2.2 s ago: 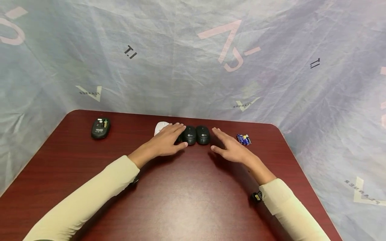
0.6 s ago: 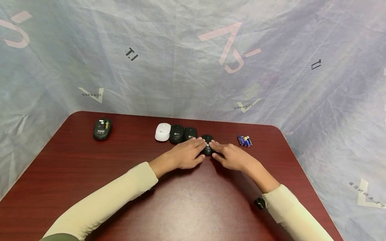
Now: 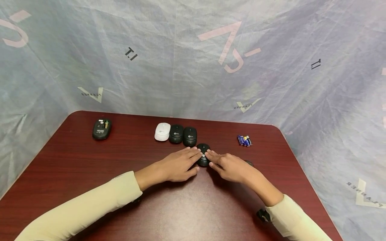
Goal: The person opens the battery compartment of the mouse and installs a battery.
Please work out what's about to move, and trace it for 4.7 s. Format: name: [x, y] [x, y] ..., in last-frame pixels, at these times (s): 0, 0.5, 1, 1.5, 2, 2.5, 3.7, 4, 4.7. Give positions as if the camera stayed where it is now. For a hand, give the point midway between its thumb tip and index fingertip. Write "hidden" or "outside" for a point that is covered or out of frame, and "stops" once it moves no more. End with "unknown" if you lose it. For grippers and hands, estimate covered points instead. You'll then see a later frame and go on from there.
black wireless mouse: [203, 155] [194, 159] [184, 164] [183, 165] [183, 165] [183, 165] [186, 159] [187, 161] [188, 163]
left hand: [200, 161] [190, 166] [180, 171] [181, 166] [182, 170] [181, 171] [185, 160] [188, 157] [189, 155]
right hand: [208, 159] [199, 164] [188, 169] [192, 163] [186, 165] [188, 168] [190, 161] [192, 162] [190, 155]

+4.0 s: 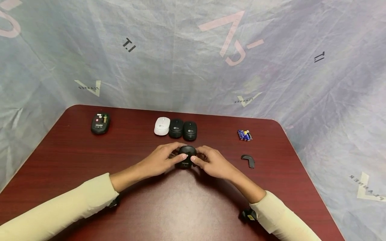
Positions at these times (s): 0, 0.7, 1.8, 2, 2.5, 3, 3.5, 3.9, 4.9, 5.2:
black battery cover: hidden [190, 148] [191, 143] [196, 138] [205, 142] [217, 148] [234, 150] [249, 153] [265, 160] [265, 161]
right hand: [192, 157] [190, 150] [191, 145] [194, 141] [205, 143] [217, 149] [235, 150] [251, 152] [267, 160] [267, 161]

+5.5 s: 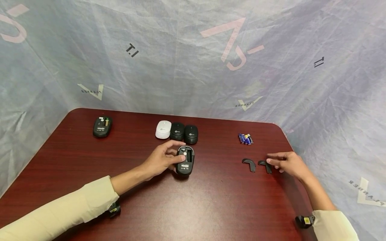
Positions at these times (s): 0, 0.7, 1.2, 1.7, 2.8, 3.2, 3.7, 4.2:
silver and black battery: hidden hidden [250, 140] [250, 139] [256, 138] [258, 140] [257, 140] [241, 141]
right hand: [268, 158] [259, 145] [254, 138] [250, 136] [255, 138] [258, 138] [256, 138] [241, 141]

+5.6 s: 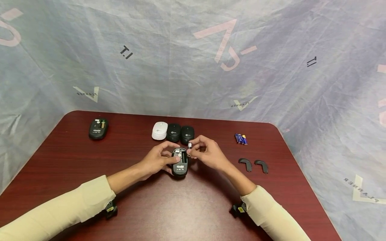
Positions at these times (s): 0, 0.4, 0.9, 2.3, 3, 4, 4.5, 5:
black wireless mouse: [180, 162] [181, 162] [180, 162] [181, 162] [175, 164] [153, 161] [138, 152] [129, 141]
silver and black battery: [190, 147] [186, 150] [184, 154] [186, 158] [180, 160] [158, 156] [143, 147] [134, 137]
left hand: [180, 154] [181, 154] [181, 152] [181, 154] [174, 156] [153, 152] [136, 144] [126, 133]
right hand: [189, 149] [185, 151] [184, 152] [184, 150] [178, 153] [161, 154] [146, 154] [136, 145]

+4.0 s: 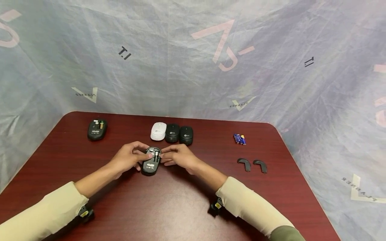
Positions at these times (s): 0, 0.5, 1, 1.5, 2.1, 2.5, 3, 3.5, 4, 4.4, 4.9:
black wireless mouse: [151, 161] [137, 152] [127, 141] [124, 137] [126, 135] [123, 133] [114, 128] [112, 129] stops
silver and black battery: [157, 157] [141, 147] [132, 137] [129, 133] [129, 132] hidden hidden hidden [115, 126] stops
left hand: [152, 153] [135, 144] [124, 134] [121, 129] [128, 132] [127, 133] [117, 128] [123, 123] [163, 130] [180, 136] [184, 139]
right hand: [160, 155] [144, 154] [135, 145] [131, 140] [146, 146] [169, 144] [193, 140] [202, 140] [199, 138] [193, 139] [190, 140]

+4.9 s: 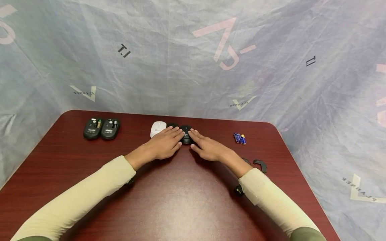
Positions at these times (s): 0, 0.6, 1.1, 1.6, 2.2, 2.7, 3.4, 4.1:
black wireless mouse: [186, 135] [187, 138] [187, 142] [187, 148] [184, 157] [183, 158] [183, 159] [185, 154]
left hand: [184, 138] [185, 144] [185, 148] [183, 155] [179, 165] [179, 163] [180, 162] [182, 154]
right hand: [190, 139] [191, 143] [192, 148] [192, 153] [189, 163] [189, 163] [188, 162] [189, 153]

